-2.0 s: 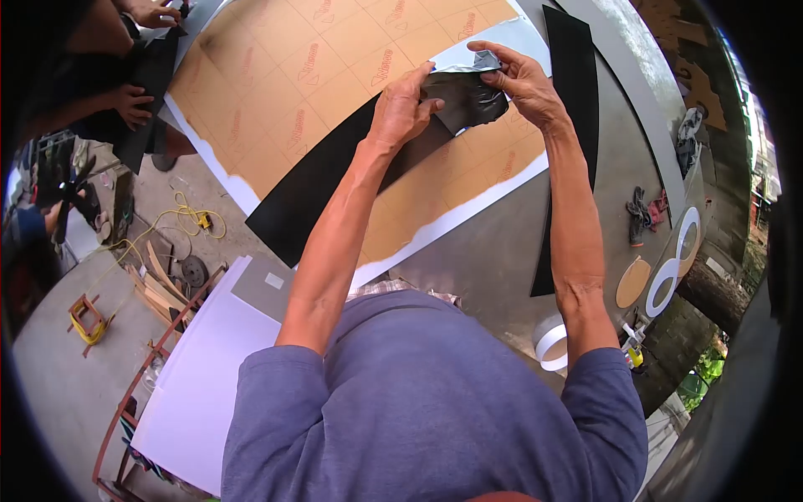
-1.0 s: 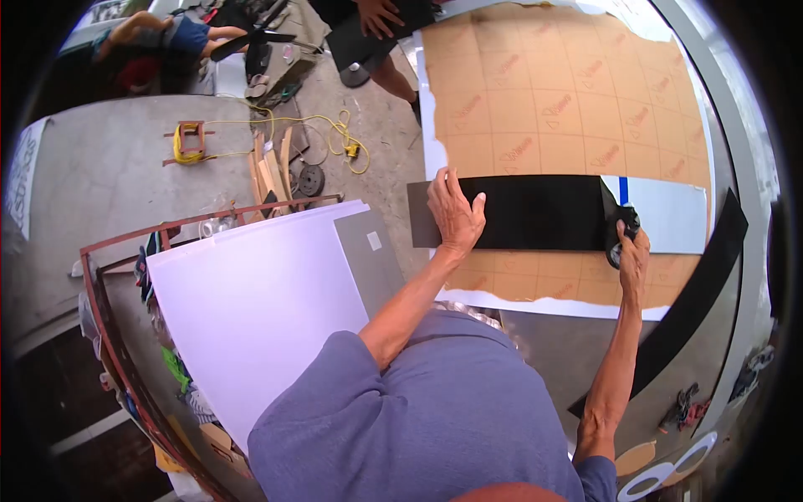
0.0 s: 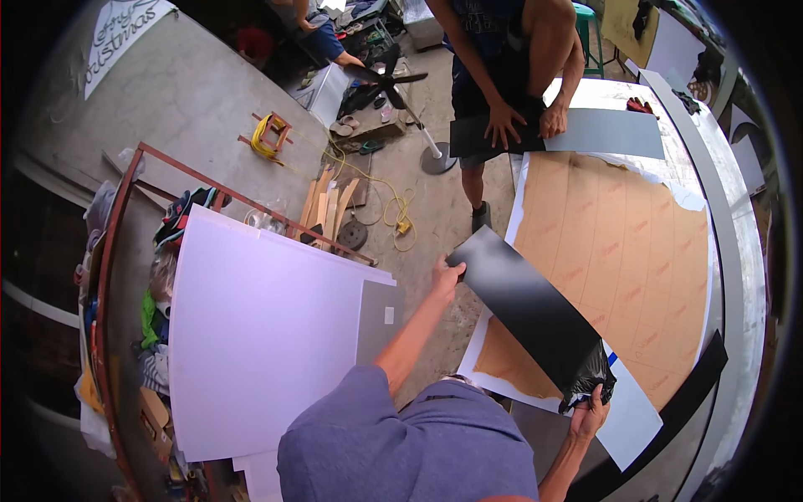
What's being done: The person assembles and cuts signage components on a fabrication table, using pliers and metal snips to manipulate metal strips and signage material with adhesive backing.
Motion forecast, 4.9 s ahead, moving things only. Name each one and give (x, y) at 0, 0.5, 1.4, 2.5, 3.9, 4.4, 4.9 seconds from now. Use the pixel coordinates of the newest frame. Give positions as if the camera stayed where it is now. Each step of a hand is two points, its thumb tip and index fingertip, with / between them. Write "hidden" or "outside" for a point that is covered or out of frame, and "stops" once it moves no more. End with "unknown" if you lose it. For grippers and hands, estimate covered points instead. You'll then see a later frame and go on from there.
long black panel strip: (562, 336) (614, 319) (622, 304) (619, 328) (610, 331) stops
black and silver protective film: (590, 380) (593, 357) (601, 339) (590, 350) (578, 373) stops
left hand: (464, 263)/(454, 255) (583, 289)/(587, 262) (594, 322)/(605, 324) (602, 323)/(629, 303) stops
right hand: (602, 386)/(603, 372) (604, 362)/(609, 354) (597, 345)/(625, 340) (581, 369)/(584, 355) (618, 355)/(618, 351) (606, 357)/(610, 351) (608, 358)/(610, 354)

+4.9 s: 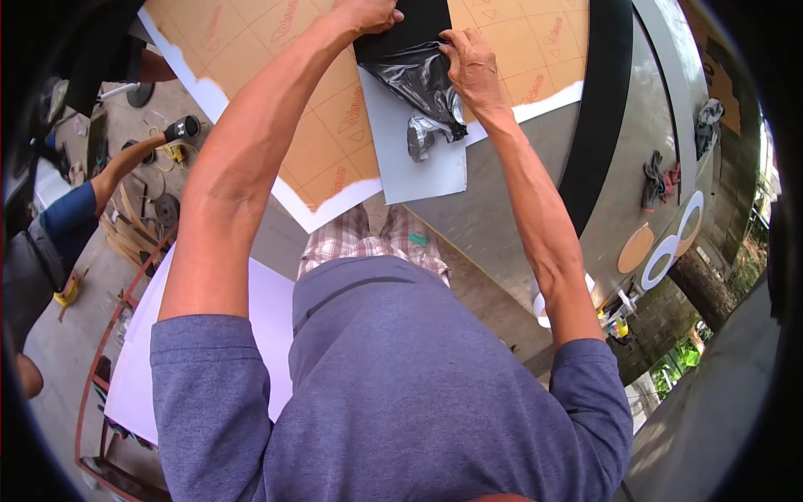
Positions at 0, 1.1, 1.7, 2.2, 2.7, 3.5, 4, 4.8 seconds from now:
long black panel strip: (412, 20) (417, 20) (414, 28) (419, 31) (408, 30) hidden hidden (407, 38)
black and silver protective film: (424, 94) (398, 92) (414, 111) (437, 110) (423, 117) (426, 165) (428, 191) (459, 155)
left hand: (394, 17)/outside (414, 41)/outside (422, 48)/outside stops
right hand: (446, 45)/(443, 38) (399, 63)/(432, 61) (409, 130)/(417, 139) (435, 105)/(445, 88) (428, 106)/(429, 104) (433, 203)/(434, 199) (433, 245)/(436, 239) (483, 130)/(488, 127)

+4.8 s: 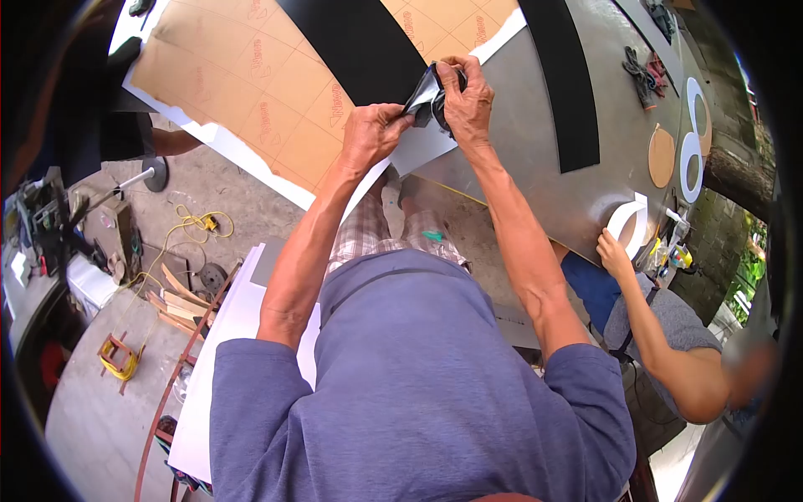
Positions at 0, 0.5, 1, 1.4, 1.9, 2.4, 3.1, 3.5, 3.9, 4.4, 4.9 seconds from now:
long black panel strip: (349, 28) (350, 39) (368, 58) (385, 77) (393, 90) (401, 102) (376, 73) (373, 71) (367, 63) stops
black and silver protective film: (433, 98) (402, 124) (417, 134) (427, 156) (448, 186) (522, 274) (490, 194) (495, 173) (511, 170) (483, 162) (465, 156)
left hand: (411, 119)/(407, 113) (393, 114)/(394, 103) (390, 102)/(382, 48) (389, 103)/(379, 49) unknown
right hand: (437, 64)/(442, 62) (401, 132)/(405, 105) (405, 130)/(401, 120) (432, 175)/(429, 164) (465, 216)/(462, 206) (529, 257)/(530, 258) (445, 146)/(460, 145) (479, 121)/(485, 123) (499, 120)/(501, 115) (441, 111)/(454, 112) (452, 106)/(457, 107)

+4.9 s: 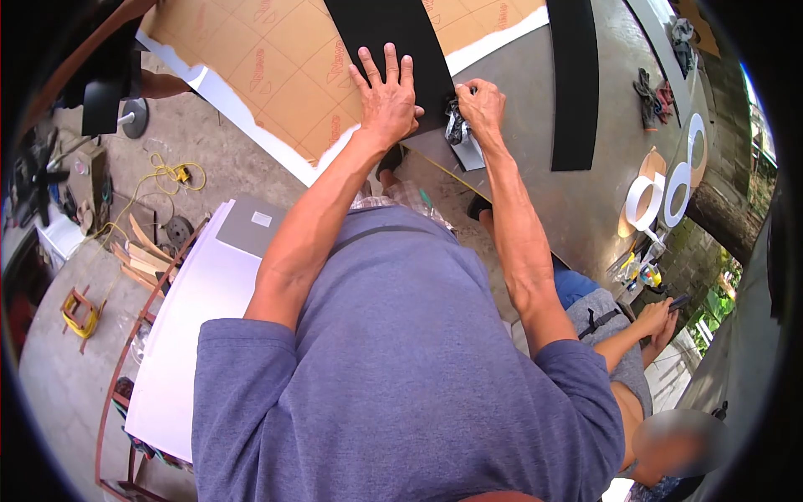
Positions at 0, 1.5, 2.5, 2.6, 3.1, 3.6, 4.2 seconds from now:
long black panel strip: (383, 28) (390, 14) (391, 21) (388, 20) (386, 20) (369, 18) (390, 0)
black and silver protective film: (462, 136) (477, 192) (539, 180) (541, 180) (485, 183) (485, 205) (486, 204)
left hand: (417, 110)/(408, 58) (439, 106)/(448, 92) (449, 90)/(462, 71) (448, 90)/(462, 70) (442, 96)/(457, 80) (408, 109)/(415, 103) (448, 99)/(453, 85)
right hand: (458, 84)/(463, 87) (479, 146)/(476, 154) (484, 134)/(495, 133) (486, 133)/(494, 136) (485, 134)/(479, 139) (492, 158)/(491, 159) (506, 168)/(496, 156)

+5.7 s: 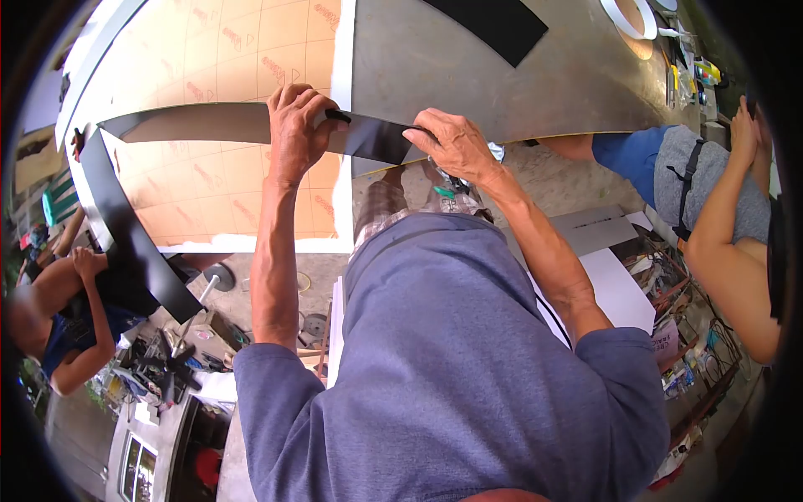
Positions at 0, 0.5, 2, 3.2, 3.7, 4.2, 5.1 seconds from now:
long black panel strip: (245, 122) (257, 127) (244, 144) (234, 133) (264, 100) (267, 81) (308, 35)
black and silver protective film: (489, 157) (491, 140) (461, 208) (473, 170) (538, 71) (513, 80) (516, 81)
left hand: (342, 122)/(333, 109) (383, 141)/(376, 134) (405, 147)/(392, 143) (397, 127)/(398, 121) (417, 98)/(427, 96) (450, 82)/(459, 74) (482, 35)/(490, 30)
right hand: (407, 135)/(424, 129) (411, 150)/(431, 148) (433, 166)/(431, 140) (469, 112)/(465, 118) (544, 73)/(561, 58) (526, 69)/(530, 51) (553, 65)/(543, 58)

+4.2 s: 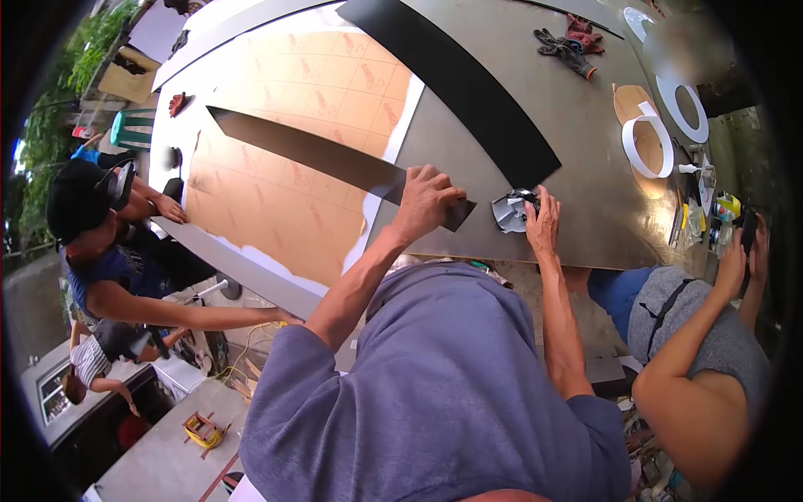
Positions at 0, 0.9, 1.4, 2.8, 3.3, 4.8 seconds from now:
long black panel strip: (333, 158) (363, 145) (379, 144) (384, 134) (400, 150) (387, 170)
left hand: (454, 202)/(462, 197) (479, 173)/(483, 170) (493, 170)/(496, 167) (524, 177)/(530, 165) (515, 194)/(533, 163) (486, 227)/(482, 214)
right hand: (529, 202)/(538, 187) (534, 203)/(531, 195) (520, 194)/(530, 180) (543, 206)/(553, 188) (530, 200)/(536, 198) (501, 221)/(503, 228)

